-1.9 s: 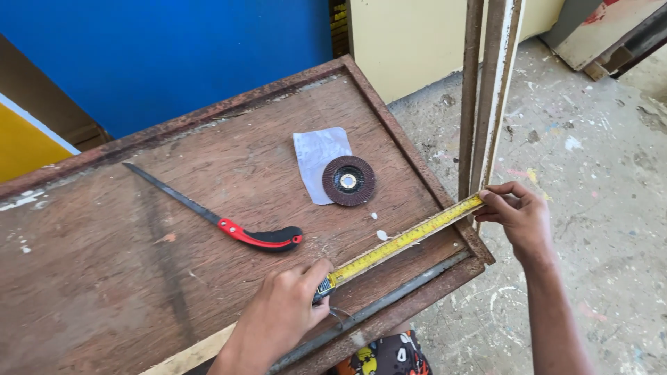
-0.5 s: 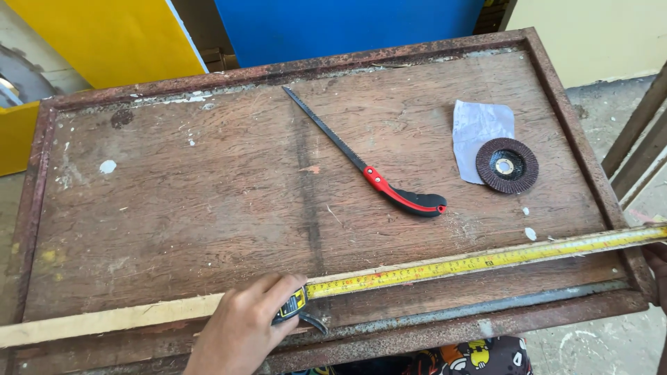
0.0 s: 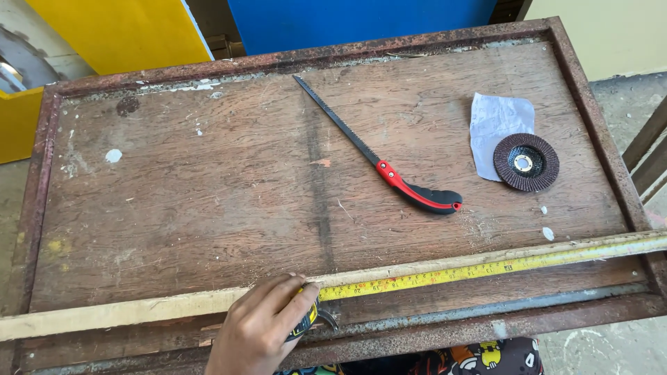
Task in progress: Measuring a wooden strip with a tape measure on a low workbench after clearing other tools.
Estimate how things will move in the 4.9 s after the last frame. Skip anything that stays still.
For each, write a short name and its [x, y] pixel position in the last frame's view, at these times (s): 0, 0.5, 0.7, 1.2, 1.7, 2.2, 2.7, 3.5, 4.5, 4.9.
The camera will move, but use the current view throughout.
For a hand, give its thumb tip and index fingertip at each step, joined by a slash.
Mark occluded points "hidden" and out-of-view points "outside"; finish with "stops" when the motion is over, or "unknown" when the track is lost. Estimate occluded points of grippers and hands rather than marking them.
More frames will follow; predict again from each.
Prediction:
yellow and black tape measure: [304, 319] [298, 318] [294, 318] [287, 306] [274, 294] [264, 257] [268, 257] [335, 346] [270, 245] [254, 266]
long pale wooden strip: [323, 283] [325, 281] [324, 280] [317, 279] [302, 276] [295, 246] [292, 249] [315, 246] [321, 253] [304, 264]
hand saw with red and black handle: [387, 171] [387, 171] [387, 171] [387, 171] [387, 171] [387, 173] [392, 168] [410, 155] stops
left hand: [299, 314]/[313, 284] [302, 319]/[310, 285] [298, 320]/[309, 284] [297, 314]/[307, 274] [282, 304]/[295, 271] [275, 271]/[282, 238] [279, 275]/[285, 239] [342, 348]/[354, 313] [282, 269]/[270, 226] [264, 293]/[256, 244]

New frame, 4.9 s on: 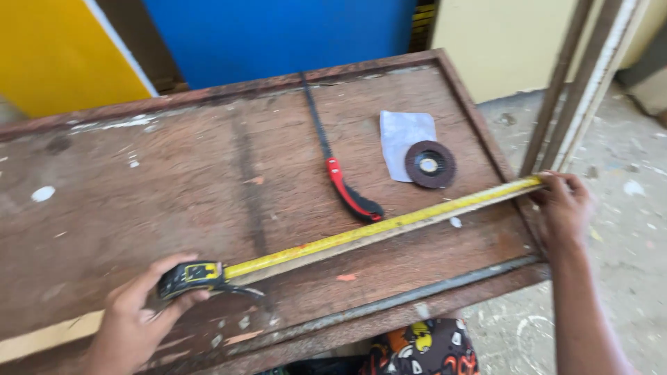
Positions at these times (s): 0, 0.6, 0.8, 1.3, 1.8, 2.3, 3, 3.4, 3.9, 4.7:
yellow and black tape measure: [192, 279] [206, 301] [208, 301] [205, 303] [294, 348] [378, 287] [478, 218] [293, 251] [311, 252] [444, 244]
long pale wooden strip: [250, 279] [252, 273] [253, 273] [252, 274] [252, 270] [252, 267] [271, 264] [240, 279] stops
left hand: [202, 303]/[191, 256] [209, 321]/[200, 280] [209, 321]/[200, 279] [207, 324]/[195, 283] [296, 356]/[282, 328] [380, 293]/[367, 268] [480, 217]/[461, 206] [308, 255]/[276, 242] [293, 294]/[267, 253] [181, 280]/[195, 274]
right hand: [549, 176]/[550, 176] [555, 176]/[548, 171] [555, 179]/[549, 174] [555, 178]/[548, 176] [550, 167]/[559, 160] [521, 166]/[522, 164] [555, 164]/[523, 158] [497, 182]/[498, 176] [307, 284]/[305, 231] [459, 272]/[434, 228]

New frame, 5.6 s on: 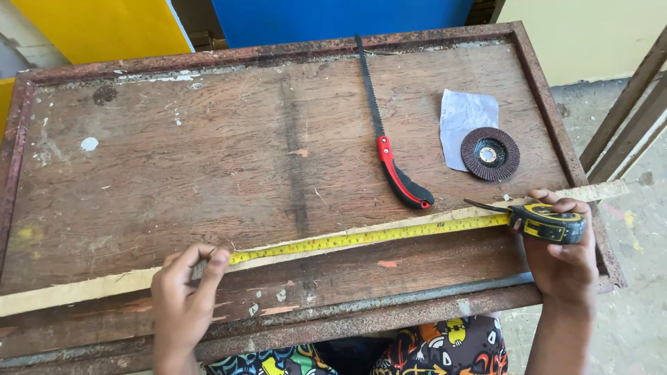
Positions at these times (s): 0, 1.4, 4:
yellow and black tape measure: [548, 223] [563, 229] outside
left hand: [225, 259]/[229, 263] [185, 231]/[193, 237] unknown
right hand: [552, 251]/[559, 208] [566, 247]/[571, 211] outside

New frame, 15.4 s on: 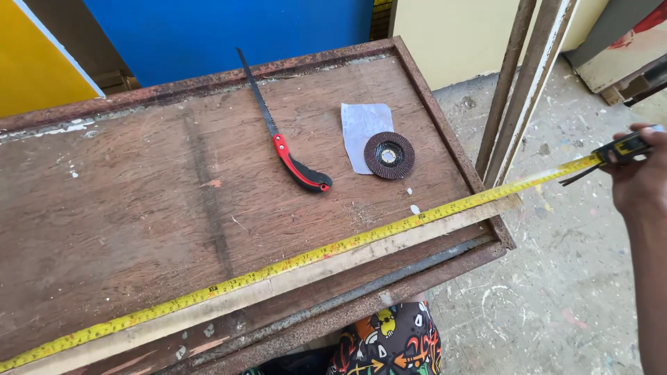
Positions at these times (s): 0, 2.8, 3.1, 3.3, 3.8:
yellow and black tape measure: [628, 147] [518, 145] [505, 145] [494, 148] [504, 150]
right hand: [651, 135]/[639, 126] [519, 135]/[520, 130] [515, 133]/[522, 122] [515, 131]/[516, 123] [522, 135]/[525, 124]

